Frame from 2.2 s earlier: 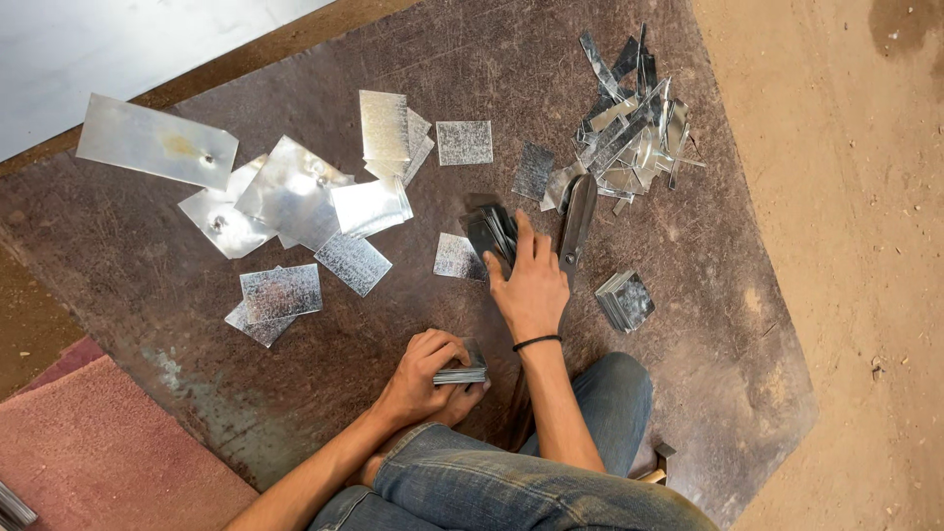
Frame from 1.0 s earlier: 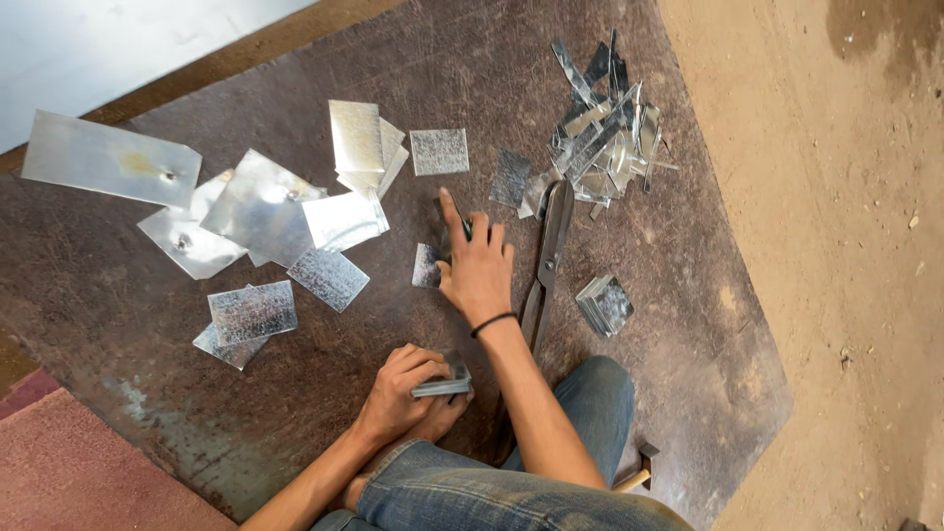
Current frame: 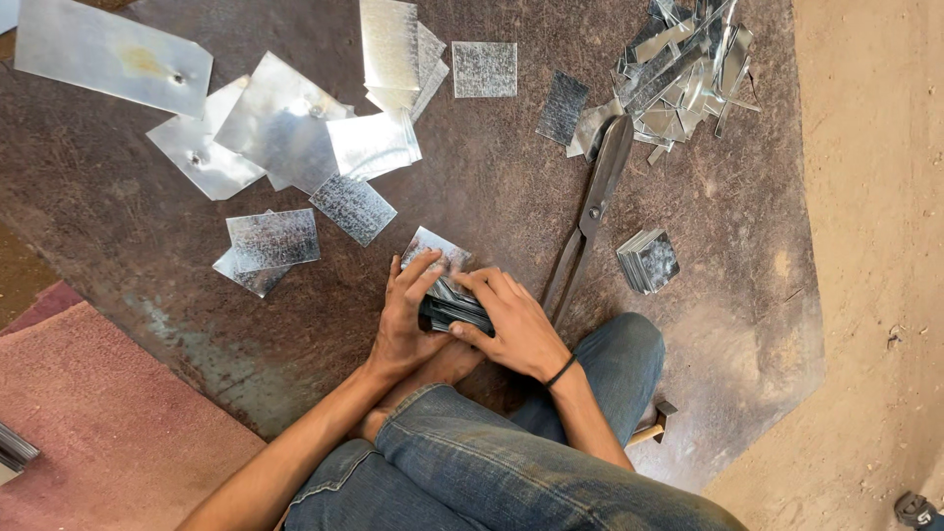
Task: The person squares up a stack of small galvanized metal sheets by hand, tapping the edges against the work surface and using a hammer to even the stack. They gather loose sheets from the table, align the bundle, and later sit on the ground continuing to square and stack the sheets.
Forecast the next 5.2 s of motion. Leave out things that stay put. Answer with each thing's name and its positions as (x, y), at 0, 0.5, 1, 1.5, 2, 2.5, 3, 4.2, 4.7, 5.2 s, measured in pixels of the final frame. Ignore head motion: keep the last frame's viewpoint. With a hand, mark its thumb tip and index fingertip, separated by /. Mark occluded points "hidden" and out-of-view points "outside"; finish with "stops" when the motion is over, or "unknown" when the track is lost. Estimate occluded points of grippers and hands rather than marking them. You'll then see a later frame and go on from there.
stack of small metal sheets: (453, 313) (473, 319) (475, 315) (473, 315) (513, 237) (519, 232) (518, 229) (541, 247) (705, 404) (554, 350)
left hand: (463, 327)/(438, 273) (478, 331)/(467, 274) (483, 333)/(484, 273) (472, 315)/(478, 281) (510, 253)/(523, 210) (500, 253)/(528, 175) (500, 248)/(523, 188) (535, 262)/(537, 215) (690, 393)/(713, 360) (550, 387)/(568, 381)
right hand: (460, 324)/(463, 278) (560, 306)/(556, 285) (550, 298)/(514, 249) (475, 328)/(495, 263) (505, 266)/(553, 209) (506, 258)/(567, 200) (527, 266)/(577, 211) (555, 271)/(580, 252) (714, 426)/(713, 409) (558, 362)/(547, 360)

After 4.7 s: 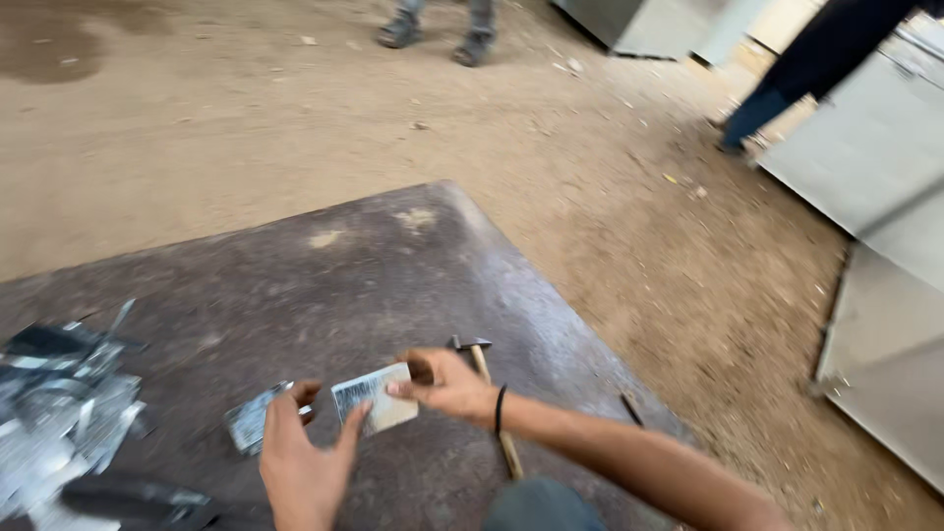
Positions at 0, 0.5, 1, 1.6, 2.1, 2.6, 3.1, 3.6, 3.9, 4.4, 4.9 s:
stack of small metal sheets: (375, 398) (392, 466) (390, 462) (393, 461) (393, 466) (393, 466) (390, 465) (391, 466) (401, 459) (395, 467) (395, 466)
wooden-handled hammer: (491, 398) (491, 398) (480, 409) (485, 420) (497, 438) (463, 466) (439, 436) (467, 464) (503, 486) (494, 498) (462, 517)
left hand: (358, 420)/(325, 399) (427, 474)/(421, 452) (408, 510)/(395, 475) (403, 505)/(399, 463) (399, 499)/(399, 471) (397, 499)/(399, 470) (397, 500)/(394, 473) (395, 500)/(396, 471) (405, 480)/(394, 469) (395, 464)/(375, 443) (397, 464)/(377, 441)
right hand: (391, 395)/(391, 374) (400, 467)/(408, 466) (448, 382)/(478, 373) (532, 422)/(495, 442) (518, 494)/(514, 464) (510, 512)/(507, 482) (487, 486)/(482, 457) (518, 510)/(512, 482) outside/(544, 516) outside/(533, 520) outside/(511, 527)

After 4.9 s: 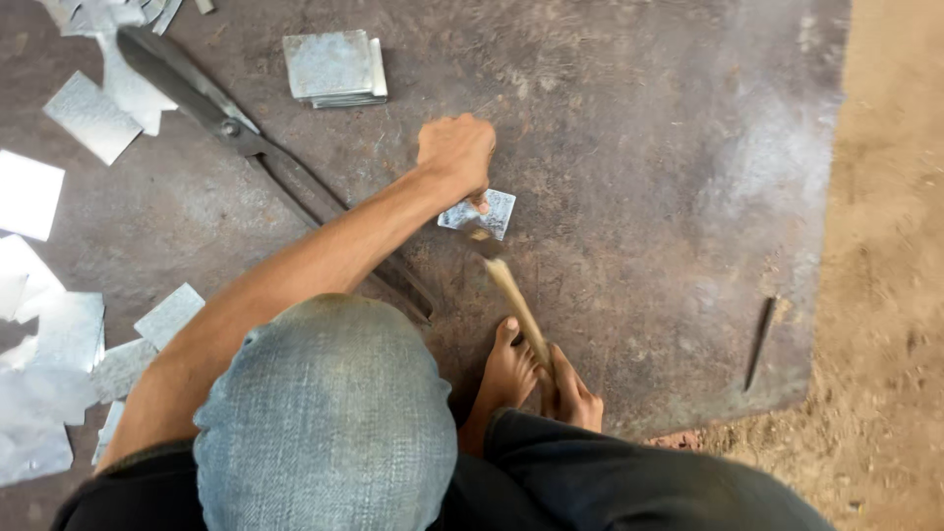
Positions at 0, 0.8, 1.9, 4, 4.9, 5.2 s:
stack of small metal sheets: (478, 212) (486, 214) (482, 219) (363, 60) hidden hidden
wooden-handled hammer: (516, 302) (614, 333) (614, 333) (614, 333) (614, 333) hidden
large metal shears: (236, 131) (236, 131) (236, 131) (236, 131) (236, 131) (276, 115)
left hand: (481, 212)/(472, 173) (460, 241)/(479, 187) (468, 238)/(452, 183) (340, 98)/(333, 43) outside outside
right hand: (548, 365)/(557, 341) (483, 245)/(499, 184) (490, 238)/(510, 211) unknown

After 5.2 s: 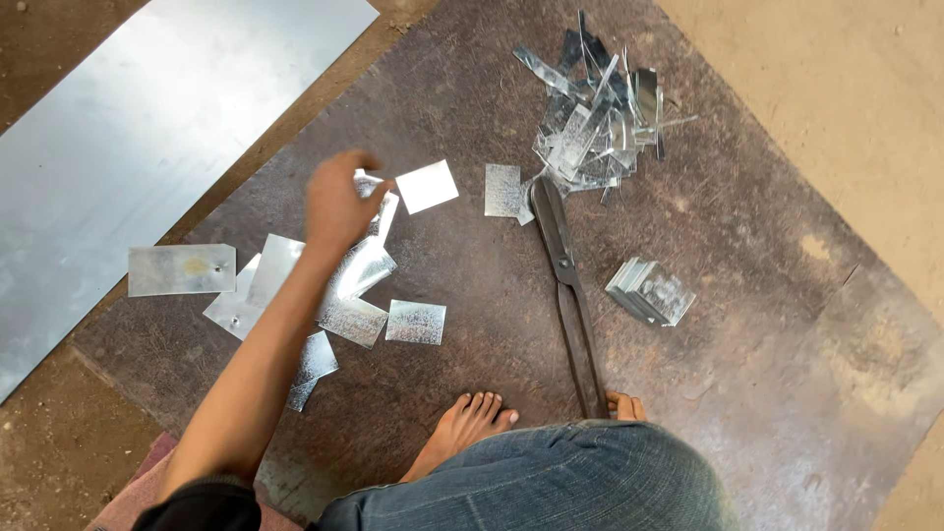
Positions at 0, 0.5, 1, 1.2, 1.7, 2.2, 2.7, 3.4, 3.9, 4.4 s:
large metal shears: (563, 265) (568, 344) stops
small galvanized sheet: (426, 187) (438, 189) (470, 183) (494, 196) (504, 224) (513, 238) (479, 250) (480, 259) (483, 253) (464, 260)
fanned bunch of metal sheets: (375, 207) (375, 207) (375, 207) (375, 207) (375, 207) (375, 207) (375, 207) (399, 227) (463, 254) hidden
shiny small metal sheet: (361, 268) (361, 268) (361, 268) (361, 268) (361, 268) (361, 268) (361, 268) (361, 268) (361, 268) (381, 280)
left hand: (390, 191)/(375, 170) (433, 216)/(426, 178) (480, 194)/(462, 180) (499, 201)/(483, 189) (491, 247)/(505, 191) (490, 257)/(491, 219) (372, 214)/(334, 202) (401, 257)/(384, 216) (447, 276)/(469, 244) (365, 306)/(373, 257)
right hand: (598, 412)/(609, 390) (578, 442)/(596, 419) (514, 226)/(542, 194) (536, 218)/(557, 185) (501, 237)/(522, 198) (501, 253)/(516, 212) (486, 259)/(489, 233) (491, 265)/(494, 244) (495, 258)/(507, 242) (477, 263)/(478, 255)

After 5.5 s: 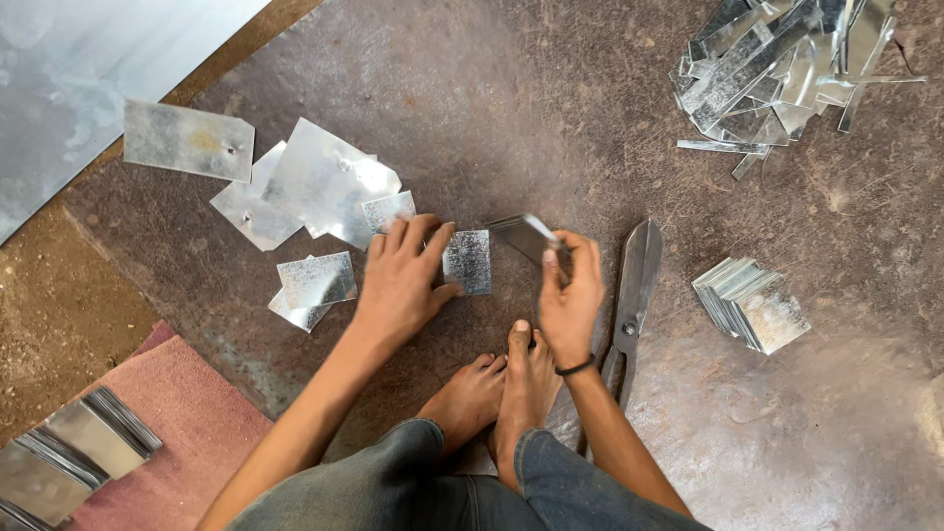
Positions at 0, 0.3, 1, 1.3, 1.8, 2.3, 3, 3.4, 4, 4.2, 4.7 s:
small galvanized sheet: (540, 230) (515, 253) (507, 256) (508, 255) (506, 256) (506, 262) (501, 273) (504, 275) (517, 268) (529, 264) (533, 245)
small galvanized sheet: (466, 263) (490, 275) hidden hidden hidden hidden hidden hidden hidden hidden hidden
small galvanized sheet: (389, 212) (392, 225) (392, 262) (305, 279) (334, 288) (352, 308) (384, 287) (491, 277) hidden hidden hidden
pair of small galvanized sheets: (314, 288) (314, 288) (314, 288) (314, 288) (330, 296) (345, 308) (384, 286) (493, 276) hidden hidden hidden
left hand: (453, 290)/(446, 226) (481, 263)/(469, 252) (380, 262)/(367, 229) (301, 293)/(276, 301) (324, 327)/(290, 269) (349, 320)/(324, 313) (392, 290)/(374, 288) (478, 292)/(486, 251) (506, 277)/(501, 258) (511, 279)/(506, 235) (502, 252)/(502, 209)
right hand: (549, 251)/(553, 236) (538, 273)/(541, 251) (530, 263)/(529, 251) (529, 263)/(530, 251) (527, 261)/(528, 249) (528, 270)/(527, 256) (527, 280)/(525, 268) (525, 280)/(539, 262) (530, 281)/(534, 263) (536, 282)/(557, 244) (551, 259)/(570, 232)

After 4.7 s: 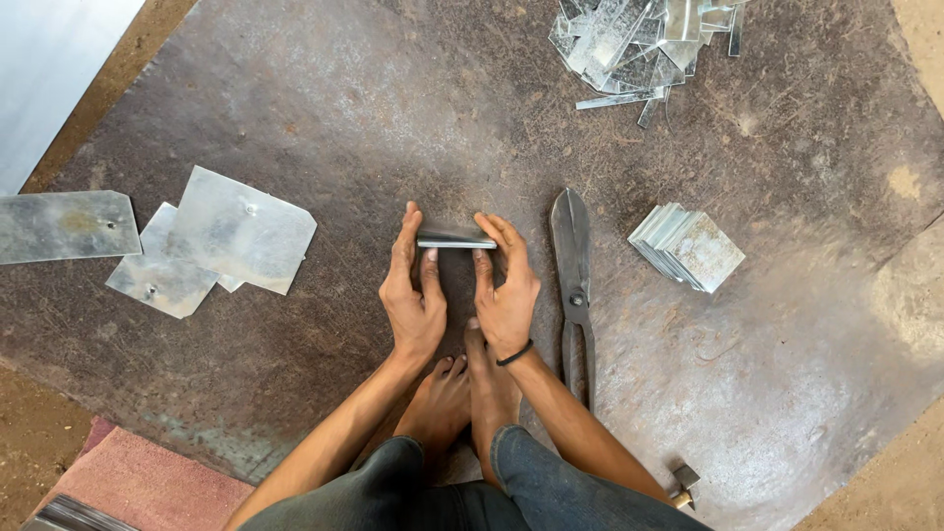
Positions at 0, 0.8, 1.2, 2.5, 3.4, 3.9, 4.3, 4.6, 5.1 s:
thick staggered pile of metal sheets: (687, 248) (687, 248) (687, 248) (687, 248) (687, 248) (680, 251) (670, 251) (664, 261) (660, 276)
small galvanized sheet: (456, 240) (461, 243) (594, 260) (672, 255) hidden hidden hidden hidden hidden
left hand: (428, 255)/(414, 213) (418, 247)/(419, 227) (561, 243)/(572, 208) (624, 252)/(664, 219) (706, 281)/(674, 187) (718, 248)/(677, 176) (659, 290)/(658, 228) (657, 297)/(660, 243) (638, 304)/(656, 253)
right hand: (479, 249)/(490, 218) (486, 248)/(482, 234) (619, 272)/(616, 258) (719, 274)/(753, 256) (709, 298)/(747, 266) (723, 275)/(743, 242) (670, 297)/(681, 232) (667, 305)/(671, 228) (648, 320)/(680, 243)

